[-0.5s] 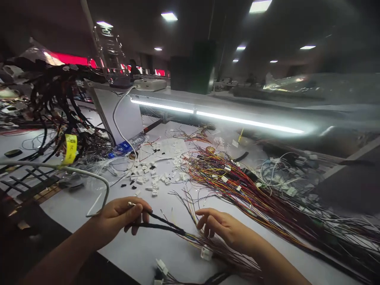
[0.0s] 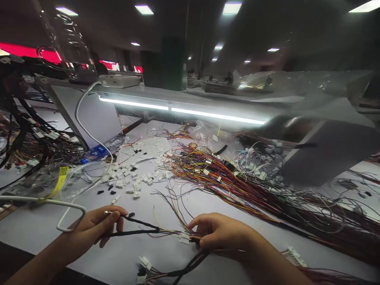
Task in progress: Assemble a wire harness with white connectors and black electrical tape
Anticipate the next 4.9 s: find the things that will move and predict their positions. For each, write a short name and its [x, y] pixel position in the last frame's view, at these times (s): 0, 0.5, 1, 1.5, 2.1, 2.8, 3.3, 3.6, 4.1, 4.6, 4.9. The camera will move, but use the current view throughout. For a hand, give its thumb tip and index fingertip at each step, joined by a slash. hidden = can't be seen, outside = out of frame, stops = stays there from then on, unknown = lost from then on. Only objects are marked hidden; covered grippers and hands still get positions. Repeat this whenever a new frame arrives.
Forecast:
wire harness with black-taped branches and white connectors: [181, 234] [184, 228] [184, 231] [185, 228] [170, 241] [172, 250] [170, 251] [161, 249] [174, 249] [175, 248] [175, 246]
left hand: [120, 212]/[126, 216] [134, 204]/[135, 210] [136, 209]/[134, 219] [135, 212]/[133, 221] [132, 215]/[133, 224] [116, 237]/[114, 246] [124, 237]/[139, 226] [142, 229]/[152, 209] [122, 201]/[127, 198] [136, 198]/[141, 196] [128, 183]/[133, 183]
right hand: [204, 250]/[189, 231] [198, 237]/[189, 218] [225, 203]/[220, 208] [253, 196]/[252, 206] [170, 269]/[167, 279] [179, 228]/[171, 202] [171, 213]/[169, 196] [151, 224]/[143, 208] [167, 196]/[178, 178] [167, 195]/[167, 190] [176, 186]/[175, 190]

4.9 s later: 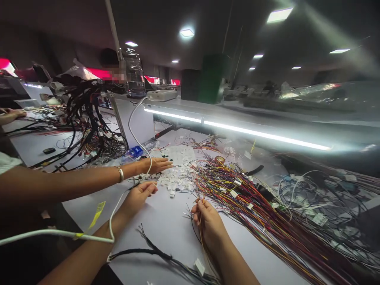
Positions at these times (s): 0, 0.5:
left hand: [155, 186]/[158, 186] [172, 182]/[175, 181]

